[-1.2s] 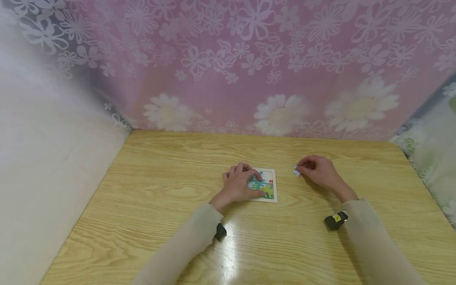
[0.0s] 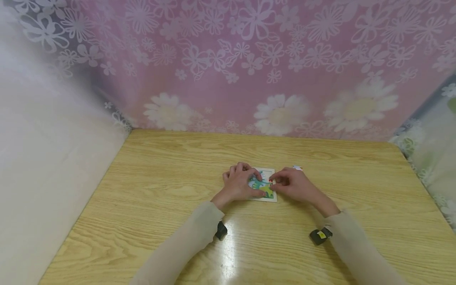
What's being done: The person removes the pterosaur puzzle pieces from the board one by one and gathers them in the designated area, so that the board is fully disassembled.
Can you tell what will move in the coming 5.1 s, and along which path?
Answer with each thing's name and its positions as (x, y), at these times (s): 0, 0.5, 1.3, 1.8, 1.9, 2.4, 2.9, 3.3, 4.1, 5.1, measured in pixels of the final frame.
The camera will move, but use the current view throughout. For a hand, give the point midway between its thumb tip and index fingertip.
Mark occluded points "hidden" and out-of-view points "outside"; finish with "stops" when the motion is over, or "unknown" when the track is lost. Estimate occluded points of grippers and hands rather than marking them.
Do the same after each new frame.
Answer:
teal, red and green puzzle piece: (267, 184) (267, 184) (267, 183) (266, 183) (266, 183) (274, 181) (294, 179) (309, 175) (313, 170) (312, 170)
right hand: (276, 184) (274, 184) (274, 183) (274, 180) (274, 180) (282, 177) (302, 175) (318, 172) (320, 167) (276, 188)

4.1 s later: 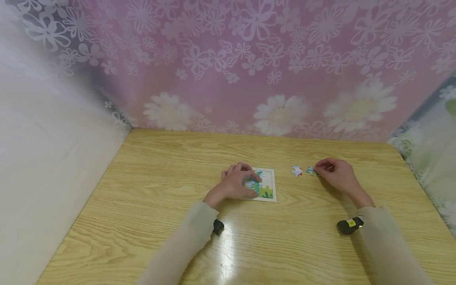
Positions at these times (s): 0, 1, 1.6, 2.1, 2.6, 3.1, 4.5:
green foliage corner puzzle piece: (268, 193) (268, 193) (267, 192) (267, 192) (267, 191) (267, 192) (306, 183)
right hand: (319, 167) (276, 188) (273, 191) (272, 190) (272, 190) (273, 189) (311, 176)

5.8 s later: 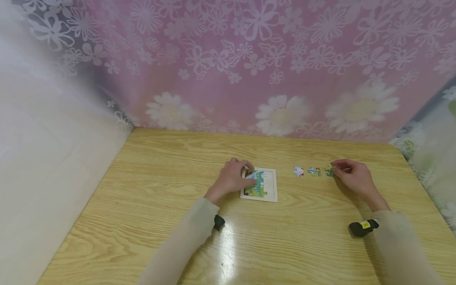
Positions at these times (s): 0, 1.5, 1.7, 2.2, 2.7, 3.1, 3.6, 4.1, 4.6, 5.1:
right hand: (335, 166) (296, 170) (284, 172) (272, 174) (270, 175) (270, 174) (268, 174) (266, 171) stops

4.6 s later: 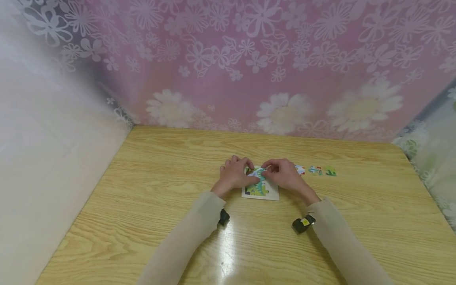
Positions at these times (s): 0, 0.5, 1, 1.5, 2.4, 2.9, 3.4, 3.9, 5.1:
pale blue puzzle piece with teal wing tip: (259, 172) (259, 171) (268, 172) (287, 180) (301, 184) stops
left hand: (261, 174) (260, 175) (260, 178) (259, 179) (258, 187) (258, 185) stops
right hand: (266, 170) (266, 169) (275, 170) (294, 178) (308, 182) (307, 181) (298, 178) (279, 177) (263, 178)

